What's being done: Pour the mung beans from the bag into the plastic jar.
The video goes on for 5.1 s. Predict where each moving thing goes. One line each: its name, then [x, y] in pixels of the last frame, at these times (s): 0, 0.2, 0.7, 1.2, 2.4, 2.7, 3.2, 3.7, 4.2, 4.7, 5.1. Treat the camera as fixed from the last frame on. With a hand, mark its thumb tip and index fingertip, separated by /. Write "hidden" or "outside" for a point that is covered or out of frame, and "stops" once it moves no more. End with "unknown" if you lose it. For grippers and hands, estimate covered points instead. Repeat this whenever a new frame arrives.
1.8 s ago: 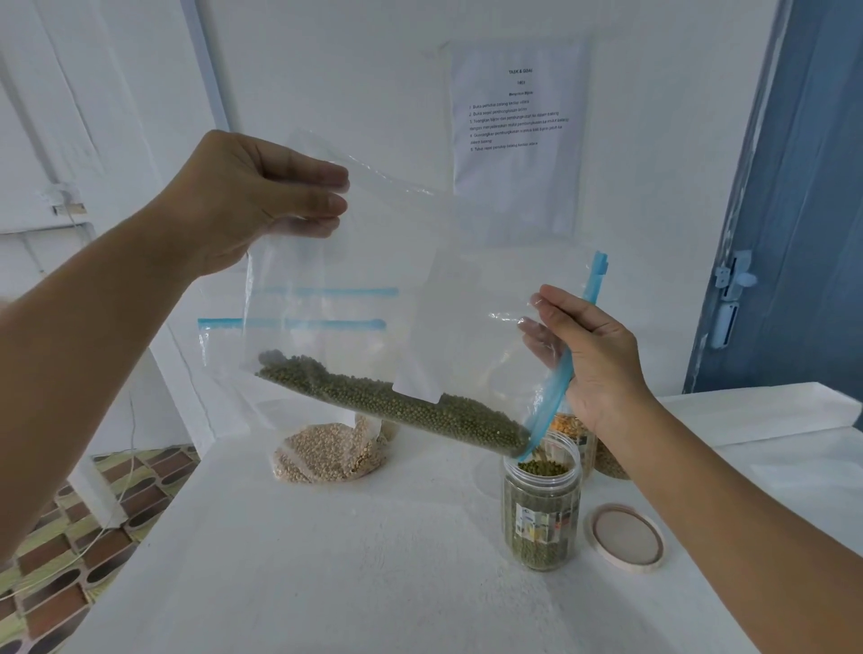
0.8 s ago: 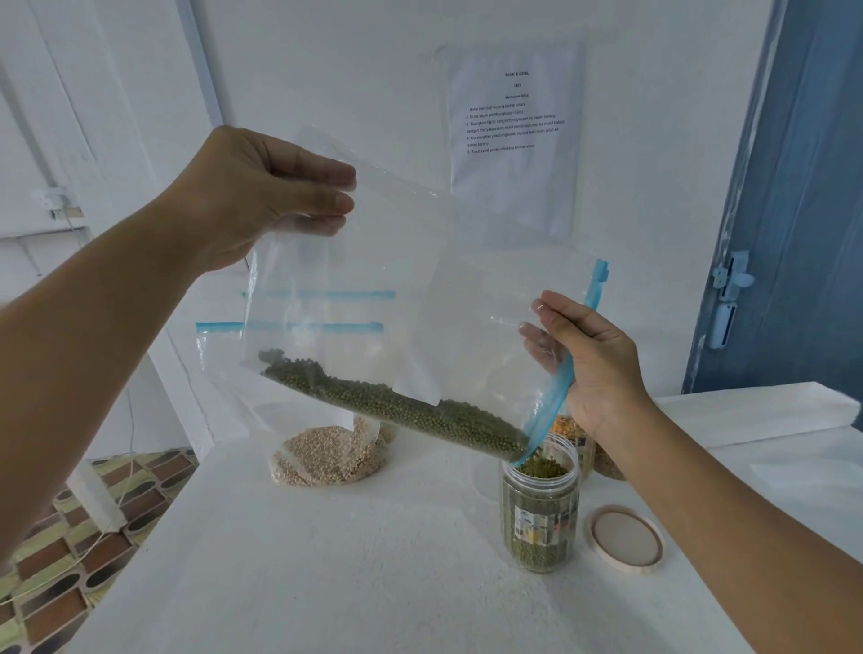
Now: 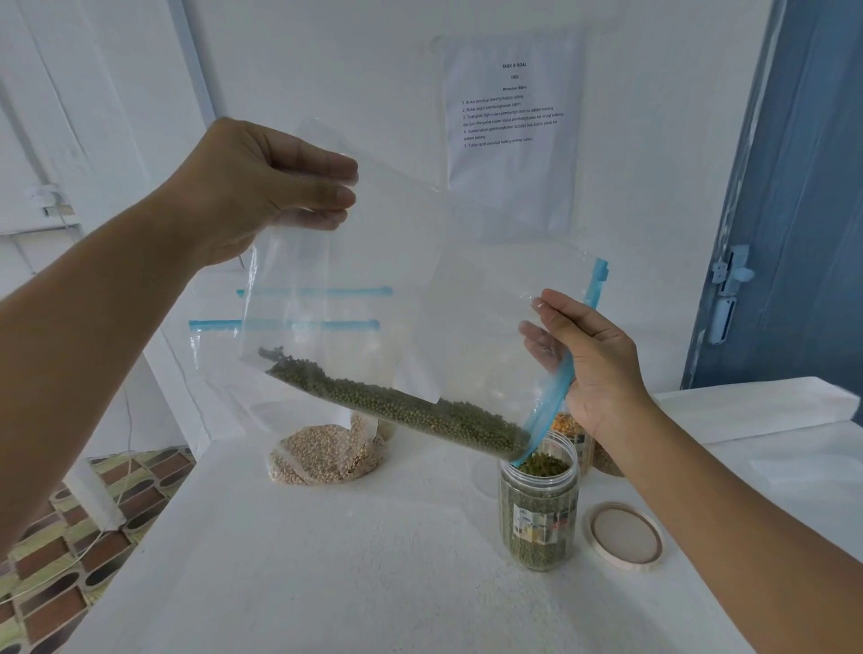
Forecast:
zip bag of mung beans: [415, 310] [415, 310] [411, 302] [412, 304] [413, 306] [414, 306] [406, 340] [410, 409] [413, 426] [423, 438] [423, 431]
left hand: [347, 198]/[347, 169] [346, 197]/[347, 168] [335, 185]/[335, 156] [338, 186]/[339, 156] [340, 186]/[340, 157] [341, 189]/[339, 159] [300, 263]/[302, 234] [277, 401]/[283, 380] [368, 458]/[377, 420] [399, 428]/[413, 417] [438, 387]/[456, 379]
right hand: [541, 313]/[544, 296] [541, 311]/[544, 294] [539, 300]/[539, 284] [540, 303]/[542, 287] [541, 305]/[543, 287] [539, 304]/[542, 288] [537, 314]/[536, 296] [507, 345]/[500, 329] [480, 371]/[469, 357] [507, 411]/[485, 384] [513, 418]/[493, 398]

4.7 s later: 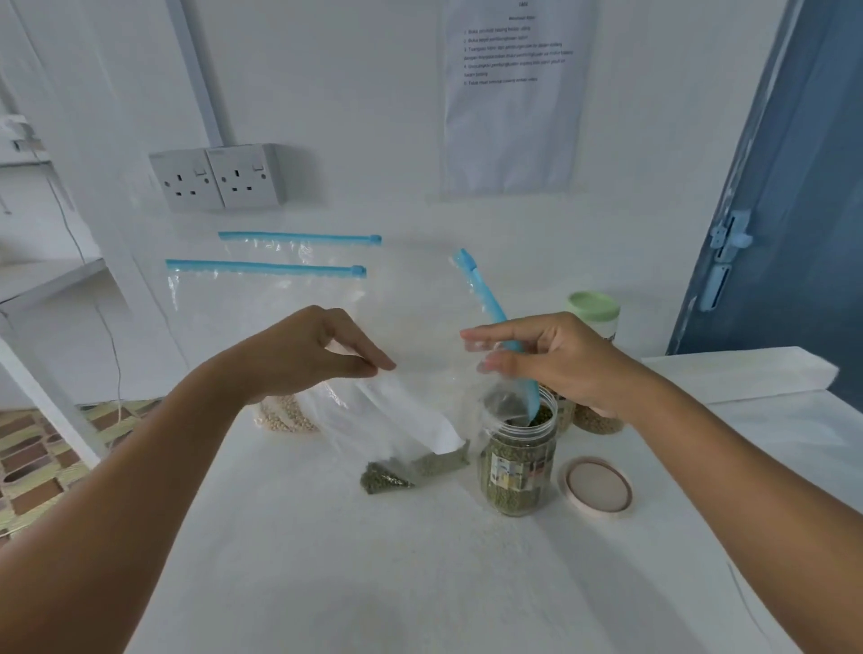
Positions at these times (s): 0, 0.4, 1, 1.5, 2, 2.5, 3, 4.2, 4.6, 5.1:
zip bag of mung beans: [405, 384] [404, 378] [402, 373] [398, 371] [394, 373] [389, 375] [384, 378] [368, 384] [363, 386] [350, 375]
left hand: [380, 374]/[395, 363] [422, 334]/[440, 327] [394, 311]/[409, 303] [389, 307]/[403, 299] [378, 308]/[392, 300] [370, 311]/[386, 303] [358, 315]/[373, 306] [314, 326]/[324, 312] [305, 331]/[317, 313] [264, 332]/[280, 317]
right hand: [491, 361]/[469, 333] [496, 367]/[477, 348] [513, 392]/[491, 360] [517, 413]/[476, 354] [527, 399]/[473, 344] [526, 403]/[466, 345] [526, 392]/[462, 339] [484, 355]/[432, 338] [460, 340]/[438, 346] [432, 337]/[411, 318]

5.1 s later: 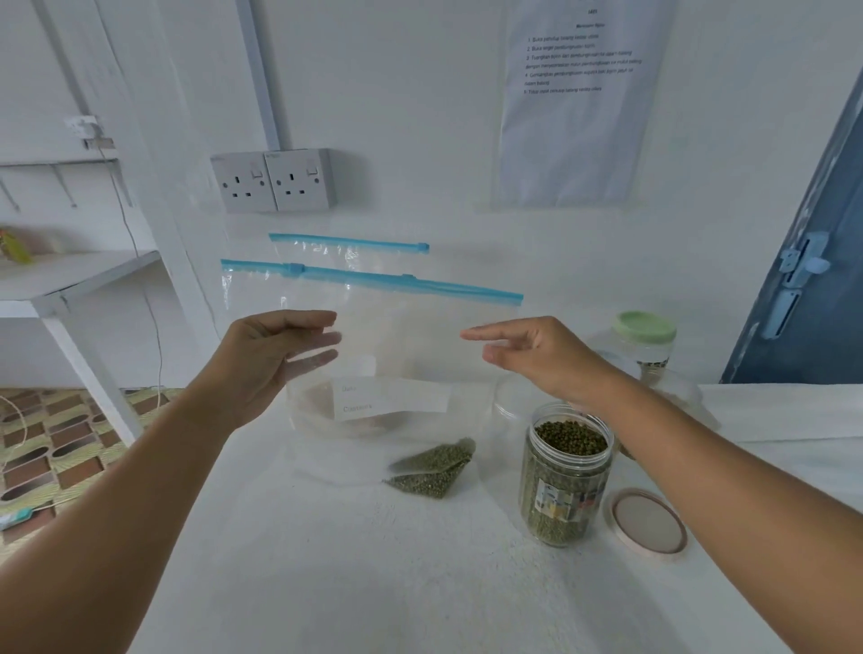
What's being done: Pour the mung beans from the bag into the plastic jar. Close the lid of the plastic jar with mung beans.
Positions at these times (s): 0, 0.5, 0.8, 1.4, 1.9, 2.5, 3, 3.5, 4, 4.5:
zip bag of mung beans: [395, 386] [380, 368] [367, 399] [354, 393] [347, 398] stops
pink jar lid: [646, 523] [646, 523] [646, 523] [646, 523] [646, 523] [637, 518] [632, 459] [561, 422] stops
left hand: [313, 337]/[331, 323] [292, 336]/[309, 313] [288, 376]/[299, 335] [276, 364]/[281, 325] [305, 359]/[270, 308] [616, 481]/[542, 410] [607, 486]/[548, 417] [600, 494]/[545, 419] [601, 494]/[542, 417] [596, 494]/[546, 423]
right hand: [482, 353]/[462, 331] [462, 299]/[445, 288] [438, 367]/[421, 339] [430, 357]/[418, 332] [457, 345]/[450, 316] [631, 529]/[663, 496] [645, 515]/[641, 427] [577, 466]/[553, 383] [578, 471]/[546, 392] [582, 470]/[544, 390]

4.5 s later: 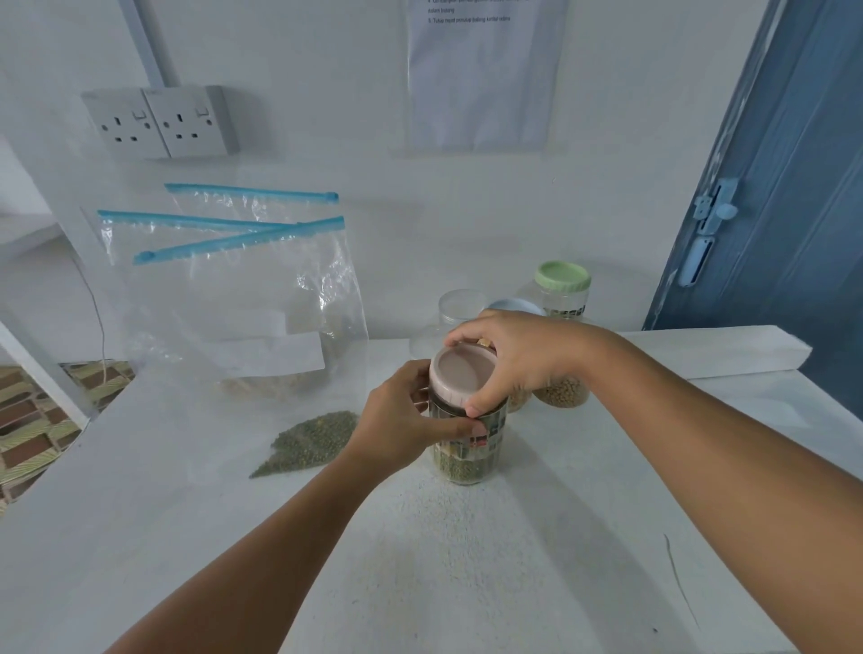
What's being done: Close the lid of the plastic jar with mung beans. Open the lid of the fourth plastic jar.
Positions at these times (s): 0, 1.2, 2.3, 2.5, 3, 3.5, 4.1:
ribbed labelled jar of mung beans: [467, 429] [467, 429] [464, 430] [442, 424] [353, 414] [370, 373] [398, 326]
pink jar lid: [465, 372] [464, 374] [464, 378] [439, 373] [343, 363] [364, 328] [396, 286]
empty clear plastic jar: [427, 368] [427, 368] [427, 368] [427, 368] [427, 368] [438, 380] [439, 384]
left hand: [481, 433]/[446, 370] [478, 432]/[448, 370] [477, 433]/[446, 372] [453, 429]/[425, 368] [370, 414]/[341, 360] [392, 365]/[352, 328] [409, 323]/[375, 292]
right hand: [466, 410]/[442, 338] [432, 399]/[463, 352] [452, 408]/[486, 364] [428, 400]/[457, 358] [339, 389]/[372, 348] [423, 372]/[441, 349] [446, 367]/[433, 352]

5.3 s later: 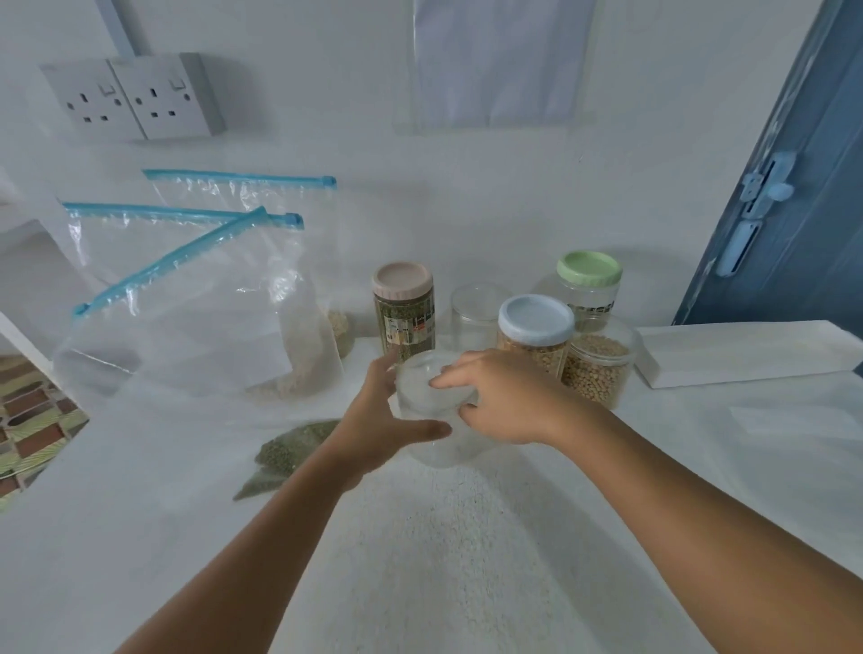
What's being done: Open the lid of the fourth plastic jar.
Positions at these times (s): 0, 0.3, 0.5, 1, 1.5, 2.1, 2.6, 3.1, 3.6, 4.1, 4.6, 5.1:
empty clear plastic jar: [438, 417] [437, 428] [440, 433] [444, 441] [451, 445] stops
clear plastic jar lid: [436, 382] [434, 393] [439, 396] [444, 401] [451, 405] stops
left hand: [448, 433]/[408, 356] [454, 441]/[416, 377] [457, 451]/[422, 380] [464, 461]/[430, 382] [465, 465]/[437, 389] [466, 470]/[439, 391] [467, 471]/[439, 391] [466, 473]/[440, 392] [467, 472]/[439, 395] stops
right hand: [458, 403]/[428, 376] [420, 420]/[443, 348] [416, 432]/[453, 358] [420, 433]/[460, 363] [420, 436]/[467, 376] [426, 439]/[459, 380] [421, 433]/[465, 372] [420, 435]/[466, 383] [429, 440]/[456, 380] [438, 443]/[442, 368] [420, 423]/[461, 362] [414, 436]/[463, 378]

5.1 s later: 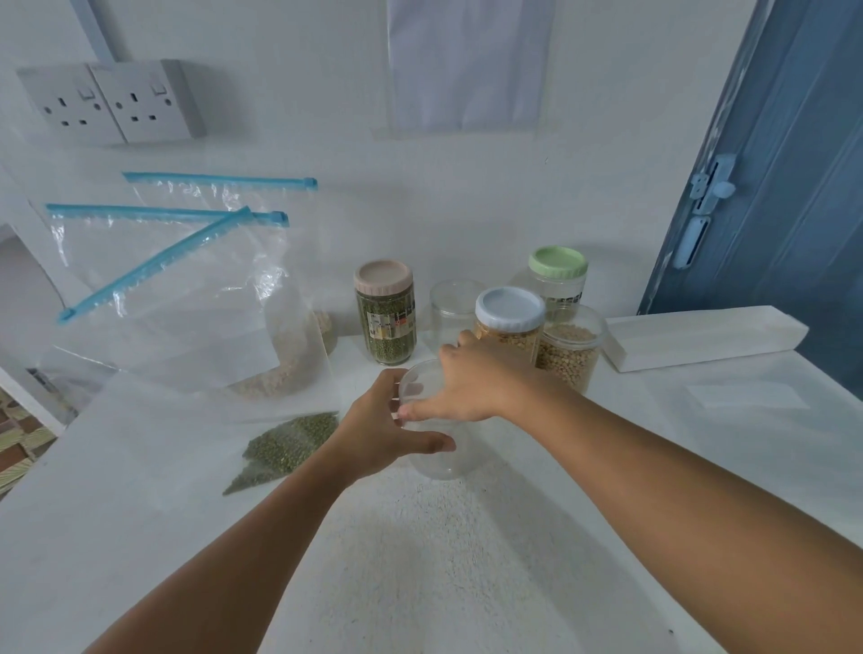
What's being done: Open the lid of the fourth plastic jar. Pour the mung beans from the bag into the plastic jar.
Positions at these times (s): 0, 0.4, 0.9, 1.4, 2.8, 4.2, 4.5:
zip bag of mung beans: [191, 356] [191, 356] [191, 356] [191, 356] [241, 332] [290, 352] [291, 346]
empty clear plastic jar: [440, 429] [440, 431] [446, 427] [449, 437] [428, 447] stops
clear plastic jar lid: [438, 390] [444, 373] [524, 433] [520, 459] stops
left hand: [454, 447]/[423, 378] [453, 450]/[424, 382] [450, 447]/[422, 380] [447, 462]/[425, 387] [113, 334]/[114, 308] [185, 317]/[213, 294] [217, 430]/[211, 401]
right hand: [400, 419]/[444, 365] [430, 414]/[425, 327] [514, 461]/[546, 401] [459, 451]/[478, 364] [338, 291]/[318, 273] [272, 289]/[251, 290] [268, 271]/[240, 276]

